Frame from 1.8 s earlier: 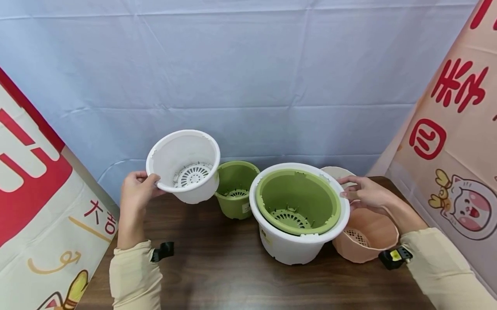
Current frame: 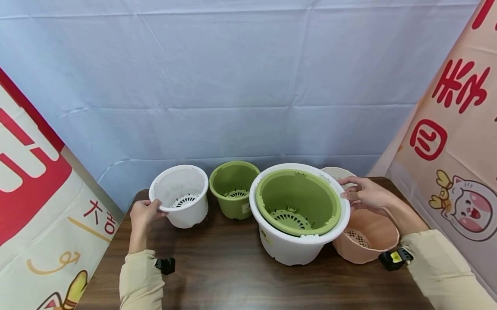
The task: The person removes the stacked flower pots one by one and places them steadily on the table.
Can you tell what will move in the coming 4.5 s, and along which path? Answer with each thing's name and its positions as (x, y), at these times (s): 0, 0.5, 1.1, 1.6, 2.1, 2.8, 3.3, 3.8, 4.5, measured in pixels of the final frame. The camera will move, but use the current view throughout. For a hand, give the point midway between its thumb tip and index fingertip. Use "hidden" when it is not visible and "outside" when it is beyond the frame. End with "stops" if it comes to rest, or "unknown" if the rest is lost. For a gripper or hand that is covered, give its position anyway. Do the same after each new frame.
left hand: (164, 204) (166, 206) (168, 204) (170, 199) (171, 199) (176, 189) (188, 187) (204, 188) (227, 190)

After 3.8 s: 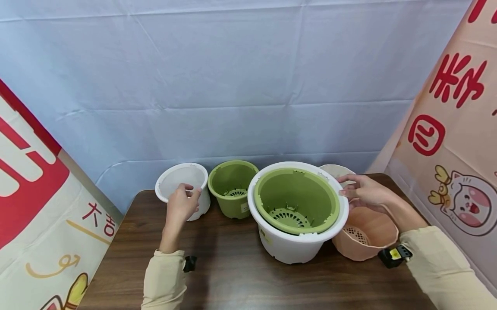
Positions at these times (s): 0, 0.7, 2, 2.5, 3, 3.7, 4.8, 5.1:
left hand: (202, 188) (225, 190) (259, 189) (264, 191) (269, 199) stops

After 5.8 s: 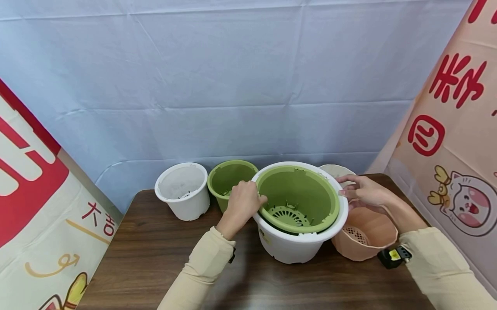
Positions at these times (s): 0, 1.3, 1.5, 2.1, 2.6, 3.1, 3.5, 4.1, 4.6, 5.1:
large green flower pot: (297, 201) (293, 199) (291, 199) (292, 197) (293, 196) (294, 195) (293, 194) (293, 193) (292, 191) (293, 188)
left hand: (266, 200) (258, 196) (256, 196) (257, 193) (257, 188) (258, 187) (257, 188) (256, 189) (256, 186) (255, 182)

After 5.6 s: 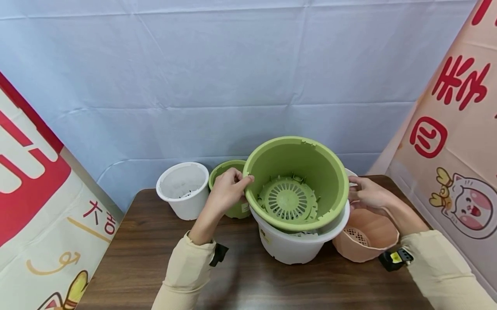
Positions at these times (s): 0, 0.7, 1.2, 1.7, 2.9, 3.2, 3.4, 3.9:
large green flower pot: (295, 186) (295, 185) (295, 182) (293, 179) (279, 169) (271, 166) (266, 165) (253, 164)
left hand: (255, 180) (254, 179) (250, 177) (245, 176) (230, 170) (223, 171) (218, 171) (205, 171)

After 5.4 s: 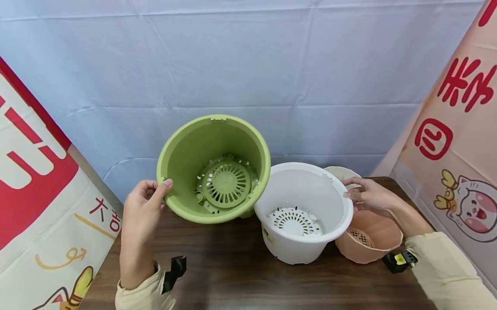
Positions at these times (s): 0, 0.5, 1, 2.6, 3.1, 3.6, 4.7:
large green flower pot: (215, 171) (207, 179) (204, 192) (198, 217) (199, 223) (199, 228) (198, 229)
left hand: (175, 185) (169, 194) (168, 207) (164, 230) (170, 237) stops

